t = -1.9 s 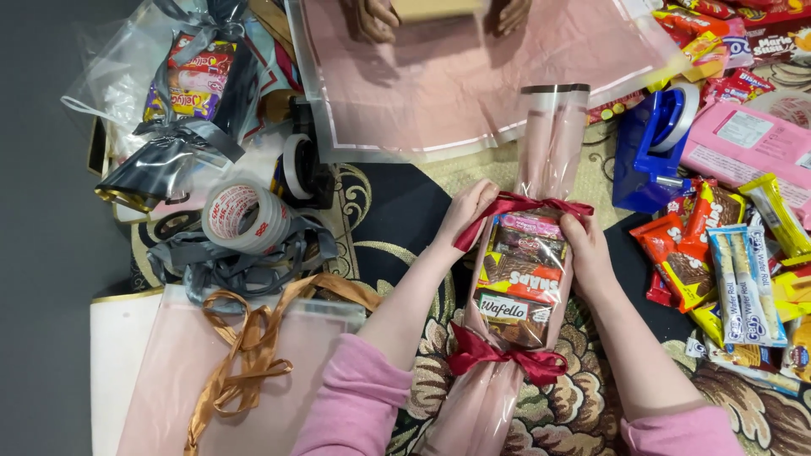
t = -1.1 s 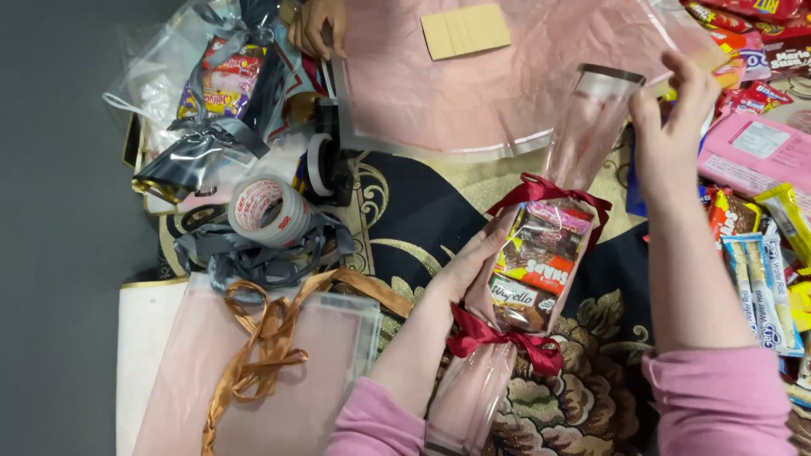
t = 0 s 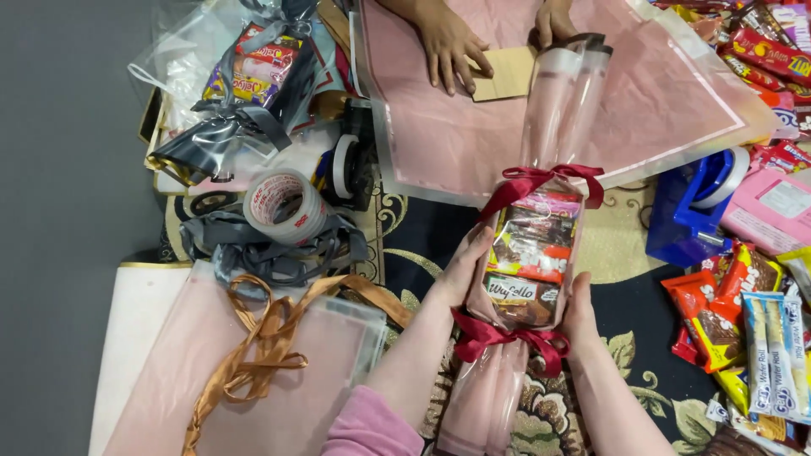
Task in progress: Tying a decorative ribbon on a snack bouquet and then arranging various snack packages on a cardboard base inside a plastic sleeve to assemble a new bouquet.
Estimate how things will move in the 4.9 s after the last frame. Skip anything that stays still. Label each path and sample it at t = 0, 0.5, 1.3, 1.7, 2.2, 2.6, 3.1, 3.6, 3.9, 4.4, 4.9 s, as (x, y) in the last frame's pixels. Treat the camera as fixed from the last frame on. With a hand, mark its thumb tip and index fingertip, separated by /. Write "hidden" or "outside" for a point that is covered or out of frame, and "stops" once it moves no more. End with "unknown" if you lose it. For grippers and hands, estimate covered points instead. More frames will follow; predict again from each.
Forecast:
pink snack bouquet with red bows: (530, 260) (528, 262) (526, 253) (578, 237) (557, 241) (577, 238) (731, 232) outside (793, 260) (769, 237) (580, 241)
left hand: (513, 220)/(503, 215) (483, 225)/(506, 229) (483, 216)/(508, 221) (503, 218)/(539, 230) (511, 222)/(527, 217) (532, 244)/(539, 219) (544, 306)/(545, 258) (534, 252)/(535, 248) (537, 252)/(524, 253) (519, 234)/(541, 248) (510, 219)/(547, 220)
right hand: (588, 263)/(538, 245) (587, 269)/(542, 252) (577, 262)/(541, 246) (635, 252)/(575, 224) (605, 253)/(559, 230) (623, 254)/(588, 224) (757, 276)/(723, 226) (810, 305)/(783, 234) (806, 309)/(786, 245) outside/(773, 232) (632, 253)/(578, 231)

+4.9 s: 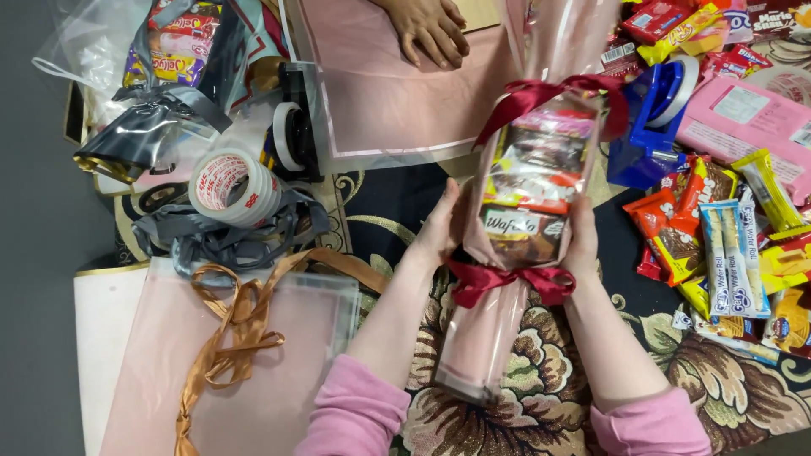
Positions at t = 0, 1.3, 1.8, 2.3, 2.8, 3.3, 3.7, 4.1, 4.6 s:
pink snack bouquet with red bows: (535, 184) (496, 201) (484, 210) (490, 243) (489, 251) (490, 247) (500, 235) (484, 214) (369, 187)
left hand: (462, 172)/(502, 167) (441, 173)/(455, 147) (433, 182)/(468, 186) (456, 184)/(452, 150) (461, 184)/(461, 154) (465, 182)/(468, 158) (458, 168)/(463, 154) (438, 179)/(450, 174) (305, 146)/(308, 102)
right hand: (585, 188)/(534, 174) (529, 212)/(526, 175) (535, 212)/(522, 179) (541, 208)/(536, 176) (544, 208)/(529, 184) (546, 206)/(533, 178) (569, 198)/(551, 170) (525, 193)/(503, 203) (525, 221)/(485, 200)

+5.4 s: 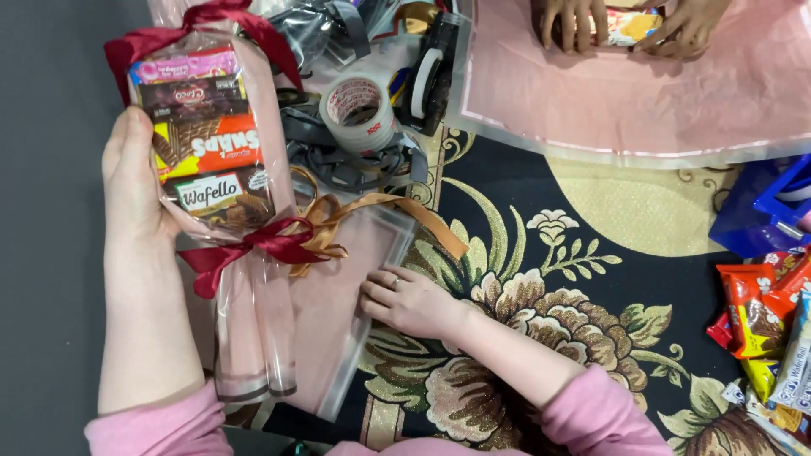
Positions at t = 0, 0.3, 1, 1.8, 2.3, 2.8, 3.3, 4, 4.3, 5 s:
pink snack bouquet with red bows: (209, 146) (220, 155) (260, 202) (277, 200) (307, 196) stops
gold satin ribbon: (317, 228) (317, 228) (317, 228) (317, 228) (317, 228) (531, 221) (359, 164) (315, 186) stops
translucent pink wrapping sheet: (323, 304) (339, 296) (535, 270) (539, 268) (538, 262) (539, 269) (538, 268) (550, 240) (567, 236) (535, 350)
left hand: (138, 108)/(161, 111) (159, 123)/(177, 131) (219, 172)/(227, 176) (250, 163)/(254, 159) (485, 185)/(489, 168) (539, 230)/(543, 227) (380, 127)/(352, 119) (511, 207)/(504, 193) (513, 203)/(518, 202) (506, 202)/(511, 164)
right hand: (372, 305)/(367, 302) (407, 285)/(398, 282) (646, 246)/(660, 235) (642, 271)/(634, 260) (655, 258)/(638, 251) (661, 268)/(642, 249) (666, 263)/(646, 245) (632, 263)/(663, 245) (650, 264)/(677, 250) outside/(735, 364)

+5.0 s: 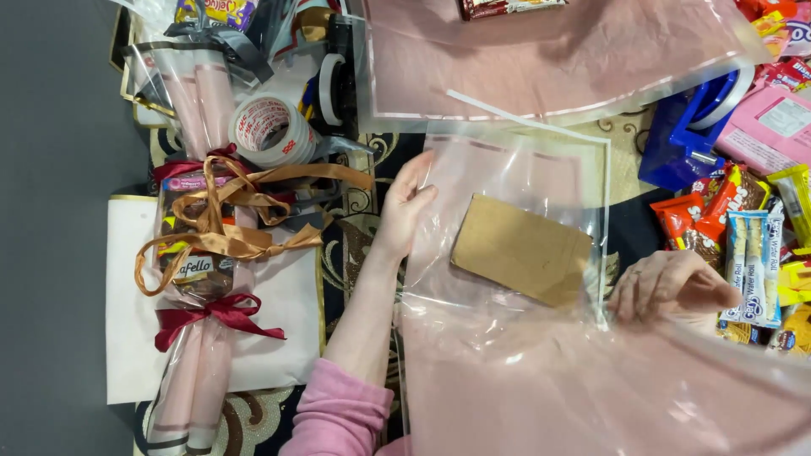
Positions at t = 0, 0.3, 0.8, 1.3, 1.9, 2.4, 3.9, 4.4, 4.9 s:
translucent pink wrapping sheet: (507, 323) (503, 314) (499, 307) (393, 194) (267, 234) (396, 155) (468, 224) (443, 180) (485, 298)
clear cellophane sheet with white border: (507, 310) (506, 308) (501, 301) (396, 195) (265, 242) (400, 153) (546, 137) (516, 134) (481, 131)
brown cardboard rectangle: (522, 250) (522, 250) (565, 204) (642, 206) (591, 229) hidden hidden (539, 254) (539, 254)
left hand: (435, 190)/(431, 152) (434, 187)/(425, 146) (437, 193)/(445, 164) (284, 180)/(269, 159) (246, 200)/(281, 167) (250, 245)/(209, 247) (413, 148)/(412, 138) (451, 152)/(453, 163) (497, 371)/(494, 387)
right hand: (739, 298)/(659, 301) (582, 235)/(590, 194) (610, 218)/(632, 207) (707, 209)/(711, 197) (638, 217)/(636, 204) (645, 229)/(660, 217) (757, 73)/(718, 23) unknown

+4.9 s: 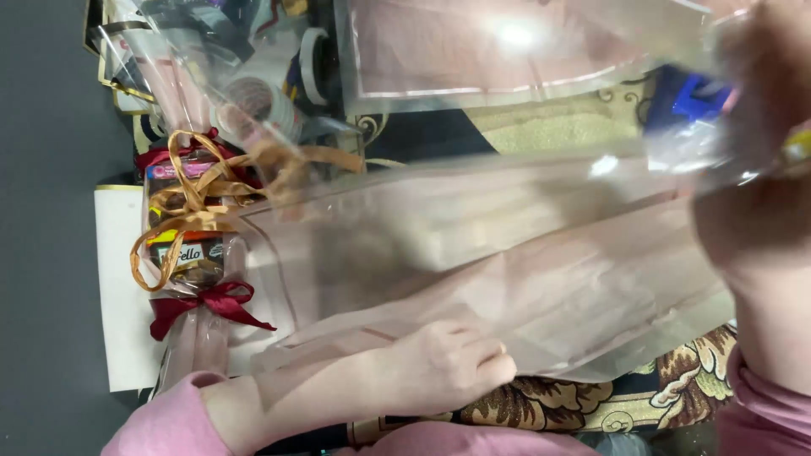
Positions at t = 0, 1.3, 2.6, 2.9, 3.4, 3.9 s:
translucent pink wrapping sheet: (482, 279) (446, 295) (488, 281) (489, 272) stops
clear cellophane sheet with white border: (469, 101) (409, 129) (533, 204) (458, 254) (492, 251) (484, 232)
right hand: (779, 121)/(740, 50) (447, 189)/(452, 136) outside (607, 102)/(595, 100) (542, 281)/(535, 245) (565, 237)/(566, 242)

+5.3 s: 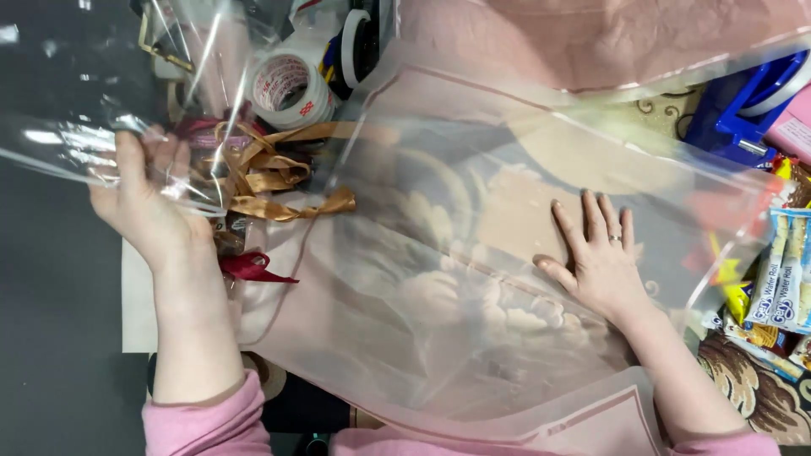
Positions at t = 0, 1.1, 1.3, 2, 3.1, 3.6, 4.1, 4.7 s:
translucent pink wrapping sheet: (488, 260) (512, 271) (510, 273) (518, 269) (509, 275) (504, 278) (518, 252) (522, 253)
clear cellophane sheet with white border: (114, 108) (165, 123) stops
brown cardboard rectangle: (539, 218) (539, 218) (539, 218) (539, 218) (539, 218) (512, 280) (516, 280) (504, 257)
left hand: (129, 135)/(122, 136) (269, 193)/(245, 162) (412, 227)/(421, 213) (463, 246)/(469, 196) (463, 249)/(469, 198) (448, 235)/(459, 196) (424, 251)/(434, 203) (437, 294)/(440, 233)
right hand: (539, 263)/(557, 205) (540, 308)/(529, 229) (512, 332)/(494, 262) (718, 187)/(770, 162) (686, 207)/(691, 210) (592, 239)/(583, 225) (582, 241)/(571, 233) (508, 300)/(504, 240)

